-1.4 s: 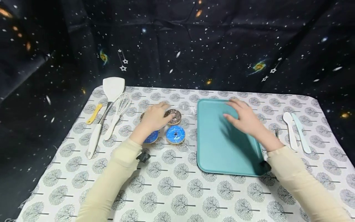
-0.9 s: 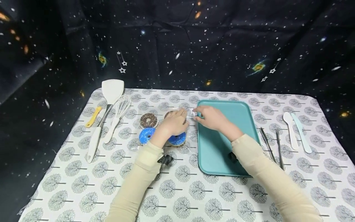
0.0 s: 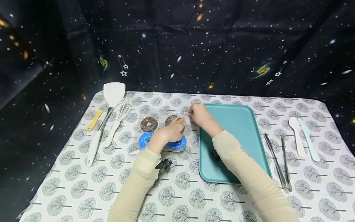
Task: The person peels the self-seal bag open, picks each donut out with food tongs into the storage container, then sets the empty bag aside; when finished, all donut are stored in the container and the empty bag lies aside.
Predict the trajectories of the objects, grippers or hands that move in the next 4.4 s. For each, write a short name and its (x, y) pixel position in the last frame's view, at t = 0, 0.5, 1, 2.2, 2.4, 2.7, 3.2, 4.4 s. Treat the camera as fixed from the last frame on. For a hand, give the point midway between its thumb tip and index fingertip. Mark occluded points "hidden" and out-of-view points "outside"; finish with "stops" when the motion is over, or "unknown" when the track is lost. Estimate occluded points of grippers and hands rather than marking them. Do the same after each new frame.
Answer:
right hand: (187, 113) (191, 113) (195, 112) (194, 124) (187, 128) (186, 128) (187, 128) (186, 137)

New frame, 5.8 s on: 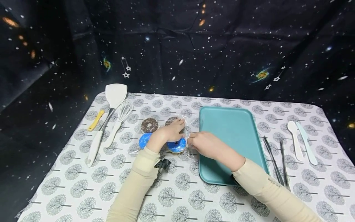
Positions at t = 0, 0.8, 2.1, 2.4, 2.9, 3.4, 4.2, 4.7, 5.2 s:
left hand: (183, 128) (184, 129) (185, 128) (188, 134) (188, 136) (189, 128) (188, 120) stops
right hand: (188, 147) (198, 149) (204, 158) (206, 160) (210, 160) (215, 160) (264, 149) (278, 167) (281, 161)

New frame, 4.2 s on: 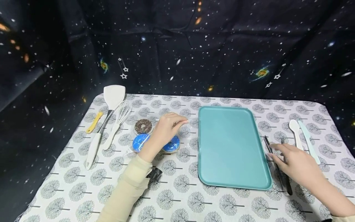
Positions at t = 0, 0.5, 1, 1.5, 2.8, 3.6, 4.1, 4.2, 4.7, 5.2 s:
metal food tongs: (280, 165) (280, 165) (285, 160) (244, 135) (203, 137) (194, 141) (193, 142) (193, 142) (205, 140) (225, 139)
blue frosted donut: (171, 144) (171, 144) (171, 144) (171, 144) (171, 144) (171, 144) (165, 144) (165, 144) (175, 139) (195, 135)
right hand: (264, 149) (279, 167) (282, 161) (245, 135) (205, 135) (198, 140) (197, 142) (197, 143) (207, 139) (231, 139)

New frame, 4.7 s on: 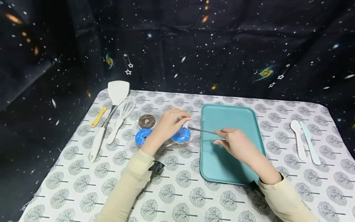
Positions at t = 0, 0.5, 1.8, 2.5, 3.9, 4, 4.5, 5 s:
metal food tongs: (209, 136) (229, 136) (239, 122) (240, 124) (198, 130) (196, 129) (194, 127) (192, 127)
blue frosted donut: (181, 134) (201, 131) (215, 113) stops
right hand: (210, 137) (233, 137) (239, 125) (241, 126) (201, 132) (199, 131) (196, 127) (194, 129)

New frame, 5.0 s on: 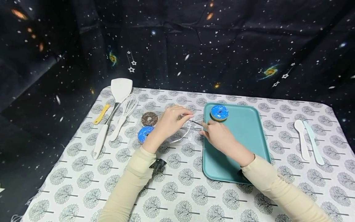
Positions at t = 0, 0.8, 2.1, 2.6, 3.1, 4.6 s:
metal food tongs: (195, 126) (200, 131) (264, 128) (270, 131) (268, 131) (230, 135)
chocolate sprinkle donut: hidden (178, 129) (239, 112) (248, 116) stops
right hand: (197, 128) (202, 132) (266, 132) (273, 135) (269, 134) (229, 135)

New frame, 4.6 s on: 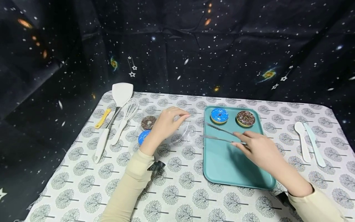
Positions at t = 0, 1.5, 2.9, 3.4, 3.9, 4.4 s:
metal food tongs: (230, 138) (177, 135) (201, 135) (229, 141) (249, 151) (254, 160)
blue frosted donut: (145, 138) (145, 138) (173, 135) (199, 133) (219, 140) (225, 149)
right hand: (229, 137) (179, 134) (204, 135) (234, 142) (254, 154) (258, 164)

